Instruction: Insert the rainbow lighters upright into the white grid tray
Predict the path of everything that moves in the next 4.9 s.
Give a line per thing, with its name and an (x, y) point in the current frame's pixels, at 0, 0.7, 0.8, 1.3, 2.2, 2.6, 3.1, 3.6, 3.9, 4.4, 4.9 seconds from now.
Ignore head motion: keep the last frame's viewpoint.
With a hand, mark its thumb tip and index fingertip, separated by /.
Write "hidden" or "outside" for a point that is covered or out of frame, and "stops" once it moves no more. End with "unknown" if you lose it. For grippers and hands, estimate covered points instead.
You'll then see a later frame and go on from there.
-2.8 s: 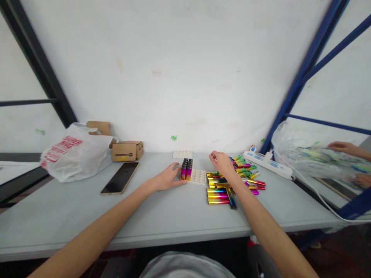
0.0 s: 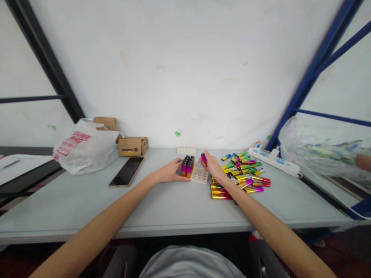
magenta and gold lighter: (204, 159) (197, 162) stops
blue and gold lighter: hidden hidden hidden hidden (208, 158) (208, 155) (210, 153) (211, 154) (209, 158) (207, 156) (201, 163)
right hand: (200, 150)/(200, 163) (197, 159)/(198, 158) (196, 160)/(197, 159) (206, 154)/(204, 157) (207, 160)/(207, 155) (205, 153)/(208, 150) (204, 152)/(206, 151) (205, 149)/(207, 157) (202, 156)/(209, 163) (201, 153)/(203, 160) (196, 164)/(200, 166)

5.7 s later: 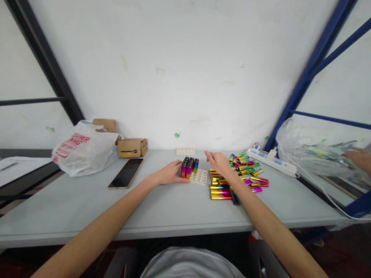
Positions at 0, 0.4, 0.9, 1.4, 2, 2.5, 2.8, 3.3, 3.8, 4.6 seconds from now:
green and gold lighter: hidden hidden hidden (229, 155) (213, 152) (208, 158) (209, 158) (204, 158) (199, 167) (195, 169)
right hand: (202, 155)/(206, 165) (233, 155)/(238, 154) (227, 160)/(229, 164) (225, 152)/(227, 152) (211, 148)/(212, 148) (200, 154)/(210, 165) (202, 155)/(211, 163) (199, 156)/(202, 164) (193, 165)/(205, 170) (192, 170)/(199, 173)

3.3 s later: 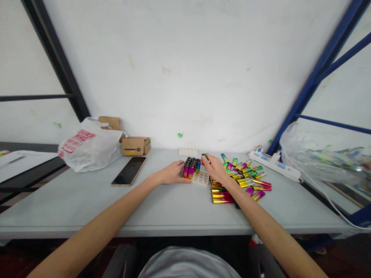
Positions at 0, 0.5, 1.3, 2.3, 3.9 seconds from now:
green and gold lighter: (206, 158) (201, 168) (198, 169) stops
blue and gold lighter: (225, 160) (225, 160) (225, 160) (225, 160) (209, 159)
right hand: (202, 156)/(205, 164) (195, 165)/(207, 171) (194, 170)/(201, 173) (200, 162)/(206, 170) (202, 157)/(206, 161)

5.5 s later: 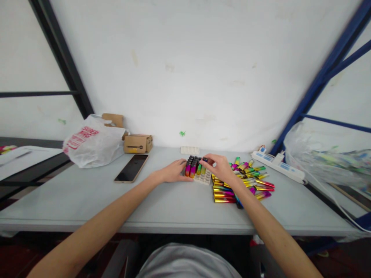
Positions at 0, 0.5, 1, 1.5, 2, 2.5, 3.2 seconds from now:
blue and gold lighter: (207, 161) (200, 166) (198, 170) stops
green and gold lighter: (237, 162) (237, 162) (237, 162) (231, 158) (228, 156) (212, 156) (214, 159)
right hand: (200, 162)/(201, 162) (196, 168)/(199, 165) (197, 165)/(199, 160) (231, 160)/(234, 160) (231, 159)/(227, 152) (207, 155)/(207, 155) (211, 151)/(216, 163)

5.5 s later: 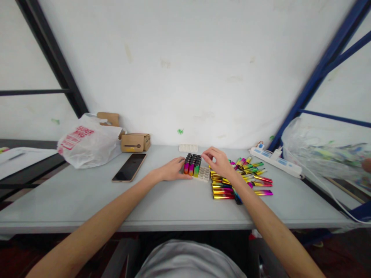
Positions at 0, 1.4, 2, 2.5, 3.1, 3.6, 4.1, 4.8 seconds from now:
silver and gold lighter: hidden hidden (223, 155) (213, 156) (210, 157) (207, 161) (205, 162) (204, 162)
right hand: (203, 156)/(202, 159) (223, 161)/(225, 161) (218, 155)/(218, 153) (211, 145)/(211, 158) (209, 147)/(211, 161) (205, 153)/(206, 154) (201, 156)/(205, 156) (210, 160)/(208, 159)

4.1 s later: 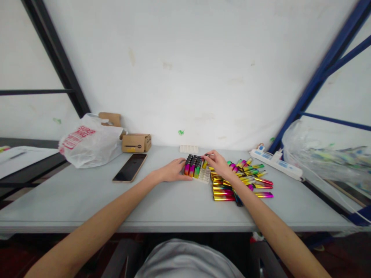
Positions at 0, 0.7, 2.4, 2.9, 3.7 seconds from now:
silver and gold lighter: hidden hidden (217, 157) (215, 156) (205, 166)
right hand: (202, 157)/(205, 157) (211, 161)/(209, 160) (211, 155)/(218, 164) (210, 154)/(213, 161) (203, 165)/(208, 168)

